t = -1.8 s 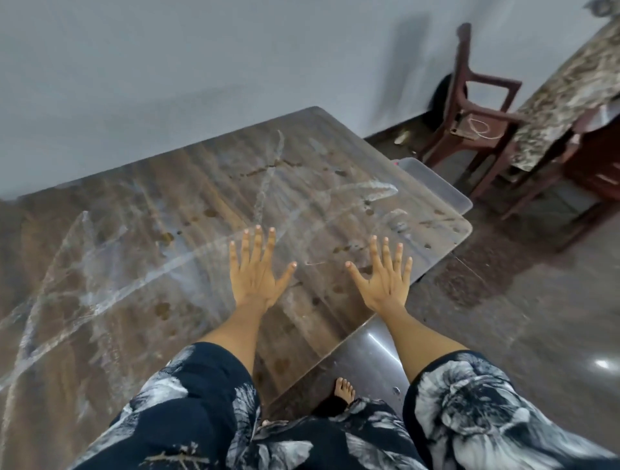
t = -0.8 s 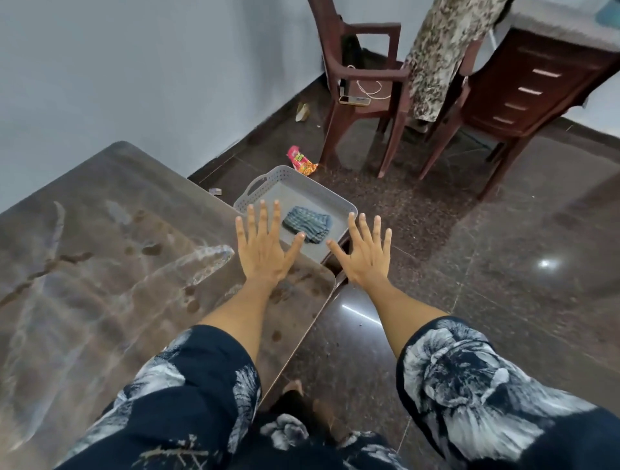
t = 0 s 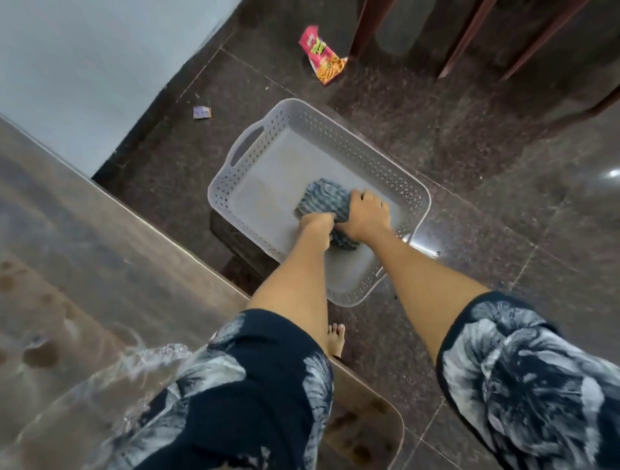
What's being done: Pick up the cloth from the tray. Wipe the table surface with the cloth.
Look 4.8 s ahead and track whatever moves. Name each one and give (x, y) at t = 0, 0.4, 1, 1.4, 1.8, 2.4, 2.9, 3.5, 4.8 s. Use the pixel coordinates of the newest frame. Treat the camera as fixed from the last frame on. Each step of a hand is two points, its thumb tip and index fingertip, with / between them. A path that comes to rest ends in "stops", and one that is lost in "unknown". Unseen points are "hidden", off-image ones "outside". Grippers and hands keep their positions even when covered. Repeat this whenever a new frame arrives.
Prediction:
blue striped cloth: (331, 208) (353, 207) (249, 468) outside outside outside outside outside outside
left hand: (336, 218)/(326, 222) (344, 193)/(337, 207) outside/(217, 458) outside outside outside outside outside outside
right hand: (335, 222)/(355, 194) (357, 197)/(358, 208) outside/(259, 448) outside outside outside outside outside outside

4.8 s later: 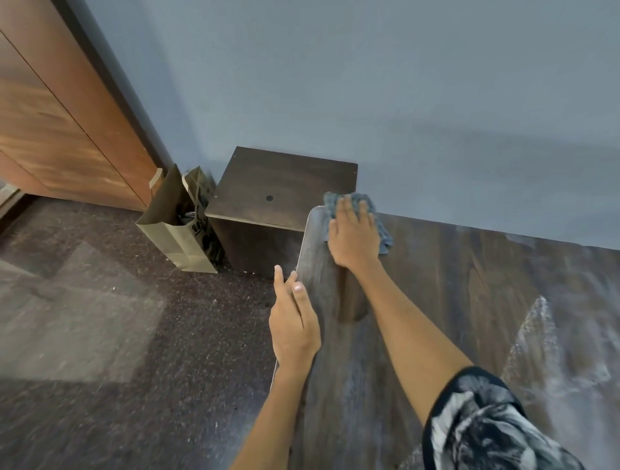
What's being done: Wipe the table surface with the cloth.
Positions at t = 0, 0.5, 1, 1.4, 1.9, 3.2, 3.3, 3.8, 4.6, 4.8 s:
blue striped cloth: (357, 221) (373, 224) (399, 256) (332, 298) (346, 322) (393, 380) (428, 343) (383, 416) (379, 380) (322, 404)
left hand: (299, 282)/(278, 260) (298, 285)/(295, 268) (293, 284)/(284, 267) (289, 290)/(280, 274) (265, 337)/(277, 322) (279, 347)/(277, 327) (282, 352)/(277, 329) (277, 356)/(275, 336) (261, 392)/(268, 368) (257, 396)/(265, 371)
right hand: (334, 218)/(346, 196) (350, 216)/(363, 196) (381, 253)/(388, 229) (317, 305)/(309, 277) (323, 318)/(324, 288) (370, 386)/(362, 346) (409, 331)/(415, 297) (363, 439)/(349, 402) (357, 375)/(356, 333) (298, 419)/(287, 372)

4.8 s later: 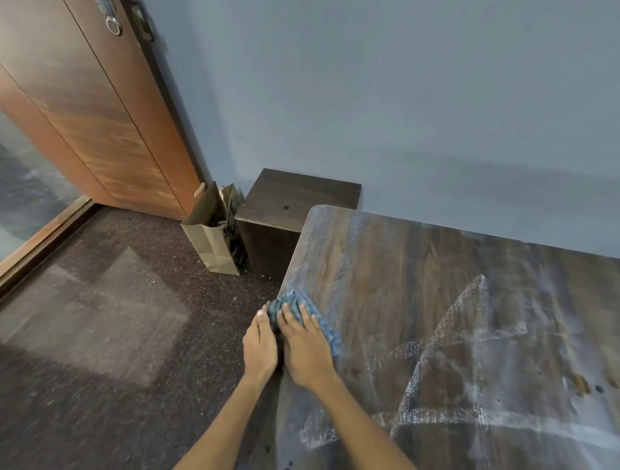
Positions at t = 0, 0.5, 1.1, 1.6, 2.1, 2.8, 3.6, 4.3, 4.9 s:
blue striped cloth: (303, 325) (356, 336) (302, 402) (336, 467) outside (338, 459) (319, 337) (295, 384) (319, 386)
left hand: (260, 312)/(267, 305) (251, 334)/(260, 326) (247, 365)/(251, 350) (232, 417)/(228, 397) (237, 438)/(232, 416) (236, 452)/(228, 425) (231, 407)/(227, 389) (216, 441)/(223, 419) (208, 448)/(221, 426)
right hand: (286, 331)/(281, 301) (340, 330)/(341, 304) (285, 411)/(276, 377) (307, 456)/(295, 415) outside outside/(308, 430) (300, 350)/(297, 307) (282, 399)/(271, 358) (304, 389)/(299, 353)

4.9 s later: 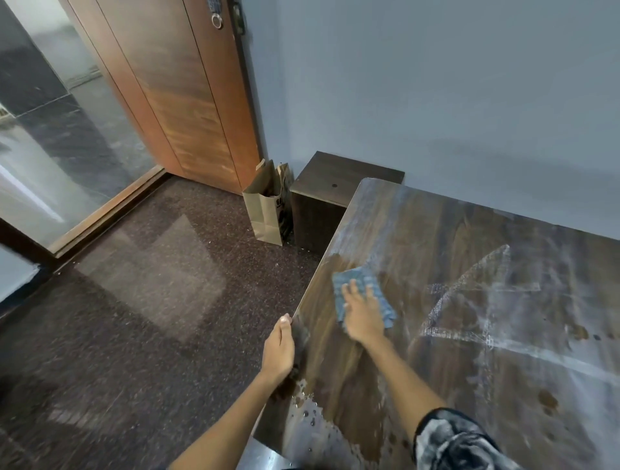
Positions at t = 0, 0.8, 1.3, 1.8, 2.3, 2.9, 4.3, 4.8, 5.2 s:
blue striped cloth: (361, 299) (330, 355) (379, 348) (300, 402) (280, 398) (307, 393) (422, 286) (465, 230) (429, 223)
left hand: (284, 318)/(288, 315) (265, 345)/(280, 370) (257, 366)/(268, 396) (240, 356)/(266, 378) (229, 357)/(262, 380) (241, 357)/(267, 373) (380, 298)/(380, 276) (408, 252)/(402, 233) (411, 256)/(402, 250)
right hand: (350, 300)/(348, 276) (318, 363)/(312, 338) (363, 351)/(371, 318) (300, 418)/(282, 387) (271, 411)/(266, 374) (291, 398)/(290, 371) (409, 282)/(411, 267) (457, 227)/(460, 214) (427, 226)/(421, 214)

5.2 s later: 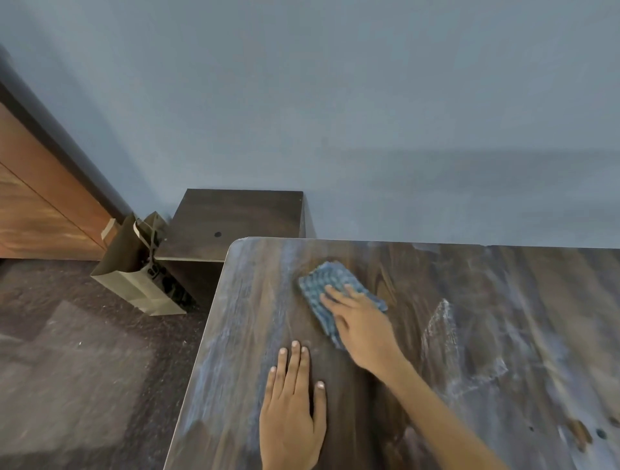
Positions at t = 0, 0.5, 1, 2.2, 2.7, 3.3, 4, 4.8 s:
blue striped cloth: (337, 299) (306, 286) (350, 250) (344, 311) (354, 303) (394, 334) (368, 339) (324, 378)
left hand: (322, 384)/(309, 360) (320, 384)/(304, 365) (321, 377)/(303, 361) (313, 381)/(301, 350) (304, 379)/(291, 345) (296, 378)/(295, 351) (309, 391)/(288, 345) (300, 395)/(275, 351)
right hand: (335, 308)/(323, 287) (297, 300)/(285, 276) (324, 245)/(331, 227) (324, 329)/(317, 304) (330, 310)/(332, 283) (364, 324)/(374, 297) (339, 337)/(349, 306) (306, 386)/(295, 354)

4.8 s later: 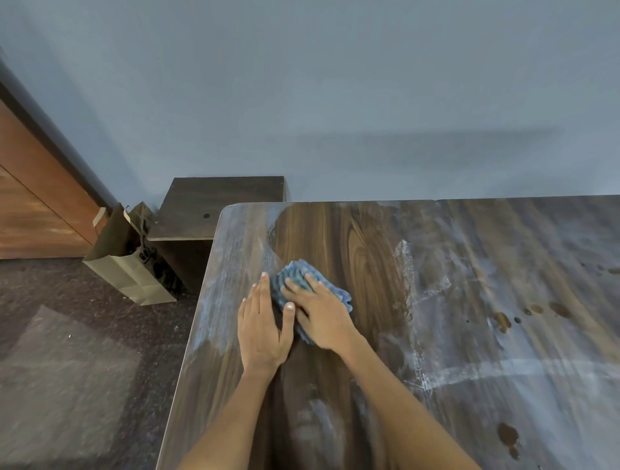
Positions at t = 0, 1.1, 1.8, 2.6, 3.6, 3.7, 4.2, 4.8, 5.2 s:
blue striped cloth: (308, 298) (368, 322) (344, 376) outside (396, 446) (364, 469) (415, 459) outside outside
left hand: (289, 299)/(267, 277) (278, 328)/(269, 301) (274, 354)/(270, 327) (268, 383)/(266, 350) (259, 427)/(258, 387) (259, 430)/(257, 389) (253, 452)/(252, 408) outside/(244, 445) outside
right hand: (294, 303)/(284, 283) (347, 312)/(352, 291) (325, 378)/(324, 346) outside (374, 457)/(361, 417) outside/(330, 446) (396, 467)/(384, 422) outside outside

